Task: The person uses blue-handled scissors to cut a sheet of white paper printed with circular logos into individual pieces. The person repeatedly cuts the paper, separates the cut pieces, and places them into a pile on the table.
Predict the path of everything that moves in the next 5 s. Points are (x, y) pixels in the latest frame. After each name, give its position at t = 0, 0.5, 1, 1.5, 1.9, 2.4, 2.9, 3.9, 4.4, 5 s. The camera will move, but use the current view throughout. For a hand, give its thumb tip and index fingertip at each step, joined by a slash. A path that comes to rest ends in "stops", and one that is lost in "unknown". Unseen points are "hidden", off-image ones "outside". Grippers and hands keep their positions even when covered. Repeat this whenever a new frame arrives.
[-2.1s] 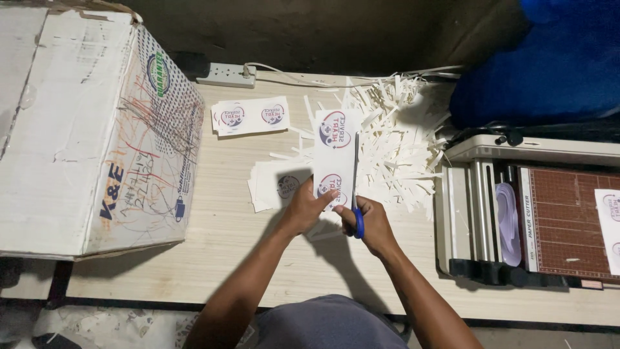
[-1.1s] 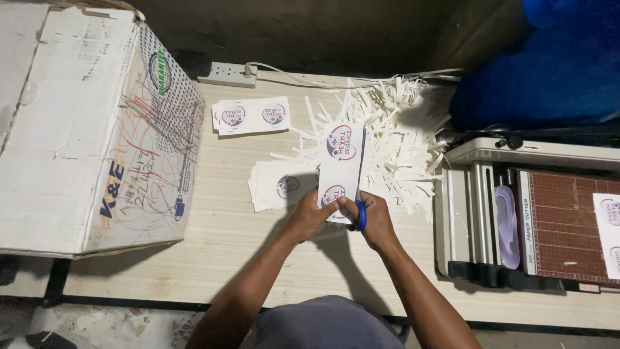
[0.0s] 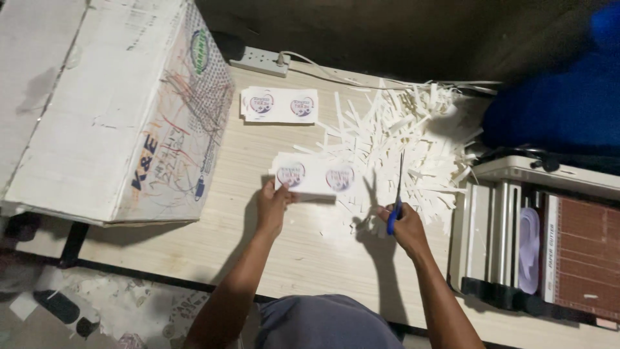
blue-handled scissors: (398, 197) (384, 202) (385, 198) (381, 199) (381, 197) (378, 199) (378, 200) (342, 105) (325, 86) (339, 111)
white paper sheet with two logos: (314, 177) (275, 96) (279, 79) (281, 63) (281, 63) (281, 63) (281, 63) (281, 90) (274, 88) (279, 86)
stack of trimmed logo sheets: (279, 106) (279, 106) (279, 106) (279, 106) (279, 106) (279, 106) (279, 106) (282, 103) (276, 99) (279, 88)
left hand: (289, 184)/(291, 183) (254, 114)/(255, 116) (262, 104)/(238, 88) (265, 126)/(267, 76) (268, 119)/(267, 81) (301, 123)/(307, 74) (303, 122)/(311, 79) (251, 99)/(234, 98) (248, 89)/(247, 99) (256, 122)/(257, 78)
right hand: (377, 209)/(388, 213) (379, 220)/(392, 218) (387, 217)/(394, 212) (383, 215)/(393, 214) (384, 216)/(393, 212) (380, 219)/(389, 213) (380, 219)/(389, 214) (333, 122)/(340, 120) (310, 103)/(316, 103) (327, 125)/(331, 122)

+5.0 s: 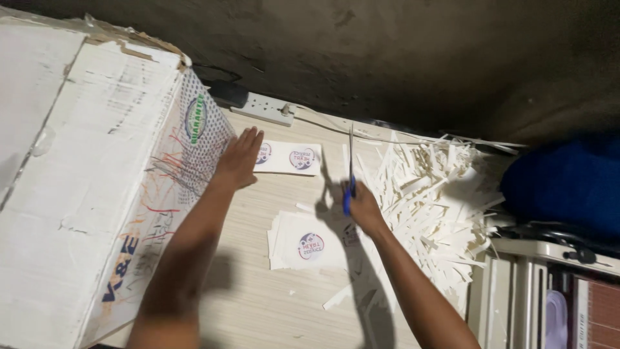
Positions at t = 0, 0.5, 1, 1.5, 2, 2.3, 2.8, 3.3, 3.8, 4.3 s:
blue-handled scissors: (351, 175) (410, 250) (402, 261) (405, 271) (396, 289) (387, 294) (357, 262) (357, 253) (349, 260) (378, 258)
left hand: (255, 178)/(260, 132) (249, 169)/(260, 130) (308, 175)/(326, 129) (309, 168)/(324, 126) (322, 242)/(320, 217) (317, 260)/(316, 230) (319, 259)/(316, 229) stops
right hand: (337, 192)/(341, 185) (391, 263)/(391, 254) (385, 273)/(383, 266) (386, 282)/(386, 276) (393, 308)/(404, 292) (386, 313)/(400, 303) (369, 287)/(372, 259) (371, 266)/(379, 245) (358, 278)/(365, 246) (387, 283)/(395, 249)

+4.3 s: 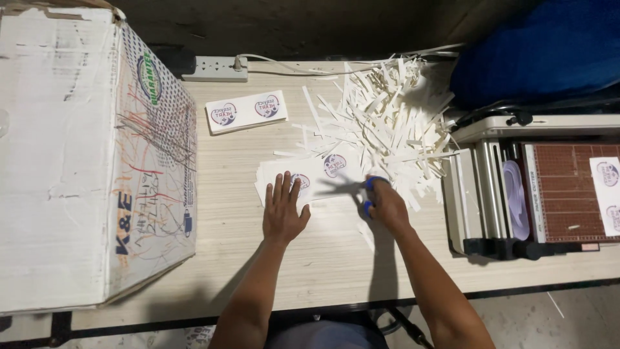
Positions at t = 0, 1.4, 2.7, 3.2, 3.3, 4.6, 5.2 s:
blue-handled scissors: (356, 190) (356, 206) (368, 198) (365, 203) (366, 203) (319, 220) (323, 216)
white paper sheet with two logos: (317, 175) (317, 175) (321, 179) (316, 213) (313, 207) (251, 172) (256, 168)
left hand: (307, 206)/(296, 179) (310, 204)/(302, 175) (298, 194)/(299, 187) (282, 213)/(290, 203) (282, 210)/(277, 194) (301, 179)/(300, 170) (307, 176)/(307, 169)
right hand: (370, 210)/(369, 177) (363, 227)/(369, 212) (361, 217)/(372, 206) (354, 216)/(354, 219) (352, 216)/(353, 219) (303, 245)/(308, 242) (308, 238)/(315, 244)

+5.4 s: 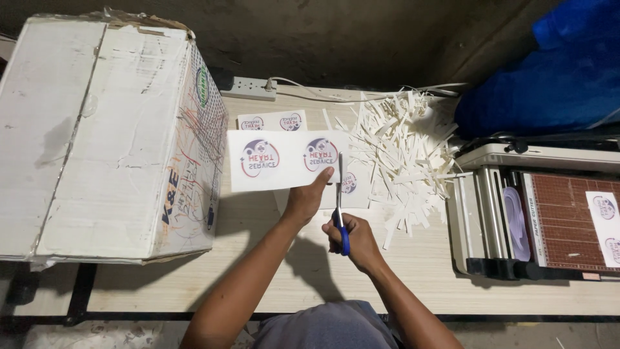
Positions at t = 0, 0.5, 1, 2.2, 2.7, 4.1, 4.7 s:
blue-handled scissors: (340, 207) (347, 199) (352, 197) (337, 215) (340, 208) (343, 198) (349, 190)
white paper sheet with two logos: (289, 159) (300, 165) (304, 166) (305, 125) (314, 128) (321, 139) (329, 148)
left hand: (331, 171)/(328, 164) (339, 178)/(336, 175) (342, 183)/(340, 180) (311, 165)/(309, 159) (319, 167)/(316, 164) (323, 177)/(320, 173) (328, 186)/(326, 182)
right hand: (324, 225)/(329, 233) (331, 215)/(337, 224) (334, 213)/(338, 222) (324, 232)/(328, 235) (326, 228)/(328, 231) (327, 215)/(333, 223) (331, 206)/(335, 215)

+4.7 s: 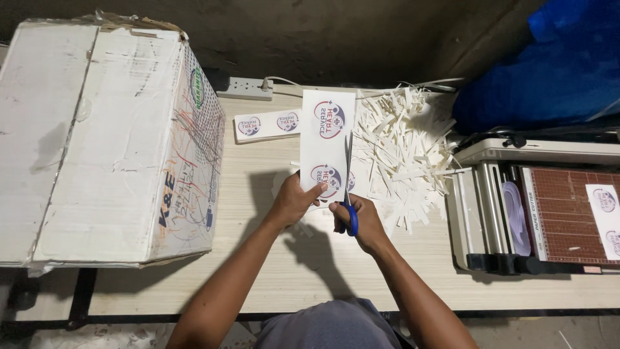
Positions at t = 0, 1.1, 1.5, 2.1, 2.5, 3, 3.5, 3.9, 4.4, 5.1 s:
blue-handled scissors: (348, 189) (362, 184) (368, 181) (400, 162) (398, 169) (358, 178) (334, 205) (337, 202) (342, 194) (351, 189)
white paper sheet with two logos: (327, 147) (341, 166) (343, 175) (328, 194) (330, 175) (292, 166) (284, 155) (286, 155) (296, 160) (296, 160)
left hand: (327, 185)/(325, 181) (336, 202)/(337, 194) (336, 210)/(337, 202) (303, 217)/(306, 208) (286, 167)/(296, 154) (330, 180)/(330, 177) (323, 162)/(323, 159) (326, 163)/(325, 160) (332, 171)/(332, 168) (331, 178)/(331, 173)
right hand: (330, 205)/(335, 214) (343, 192)/(341, 198) (350, 192)/(349, 200) (382, 175)/(379, 171) (370, 185)/(374, 185) (342, 191)/(344, 196) (321, 223)/(324, 228) (321, 219)/(326, 226) (326, 211)/(332, 218) (332, 206)/(336, 211)

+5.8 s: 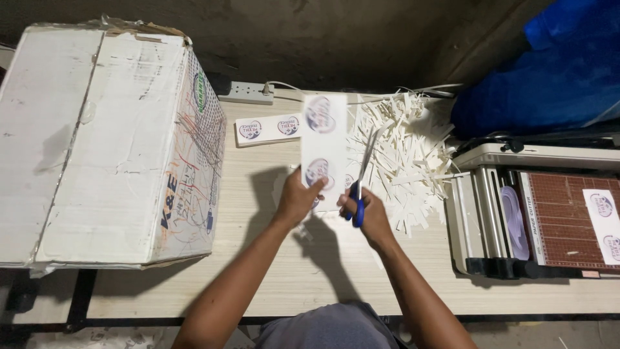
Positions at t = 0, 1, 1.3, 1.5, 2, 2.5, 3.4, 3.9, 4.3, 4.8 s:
blue-handled scissors: (361, 182) (335, 207) (339, 202) (340, 197) (341, 196) (347, 189) (352, 185) (357, 181) (357, 183) (352, 196)
white paper sheet with two logos: (323, 148) (314, 123) (325, 132) (326, 138) (326, 140) (330, 149) (333, 160) (337, 168) (337, 170) (319, 192)
left hand: (328, 181)/(322, 172) (322, 161)/(318, 152) (326, 169)/(322, 159) (328, 174)/(324, 164) (329, 177)/(324, 167) (333, 187)/(330, 177) (337, 195)/(336, 185) (338, 205)/(339, 193) (338, 206)/(337, 193) (316, 178)/(316, 170)
right hand: (343, 196)/(346, 199) (321, 223)/(327, 231) (323, 218)/(328, 226) (324, 214)/(328, 220) (324, 213)/(331, 221) (329, 204)/(329, 209) (335, 195)/(335, 205) (340, 191)/(337, 194) (338, 194)/(336, 198) (342, 222)/(350, 219)

